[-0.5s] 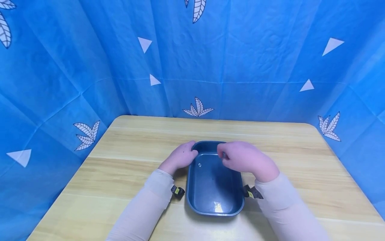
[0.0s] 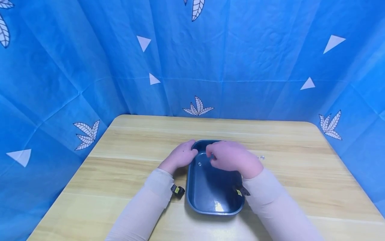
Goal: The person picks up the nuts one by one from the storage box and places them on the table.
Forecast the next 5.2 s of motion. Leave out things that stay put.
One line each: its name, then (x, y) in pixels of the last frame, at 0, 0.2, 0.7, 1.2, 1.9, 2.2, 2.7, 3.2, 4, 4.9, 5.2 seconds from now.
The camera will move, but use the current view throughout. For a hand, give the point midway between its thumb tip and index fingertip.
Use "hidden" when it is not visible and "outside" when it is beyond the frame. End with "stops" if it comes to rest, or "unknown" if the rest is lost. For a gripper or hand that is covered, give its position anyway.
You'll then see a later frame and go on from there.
right hand: (208, 160) (205, 162) (200, 166) (200, 168) (202, 170) (203, 171) (206, 173) (206, 169) (209, 164) (224, 160) (231, 158)

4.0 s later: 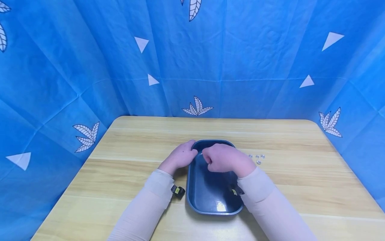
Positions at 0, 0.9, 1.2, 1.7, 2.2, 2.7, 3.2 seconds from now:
right hand: (209, 164) (224, 159) (231, 158) (244, 154) (259, 152) (266, 159) unknown

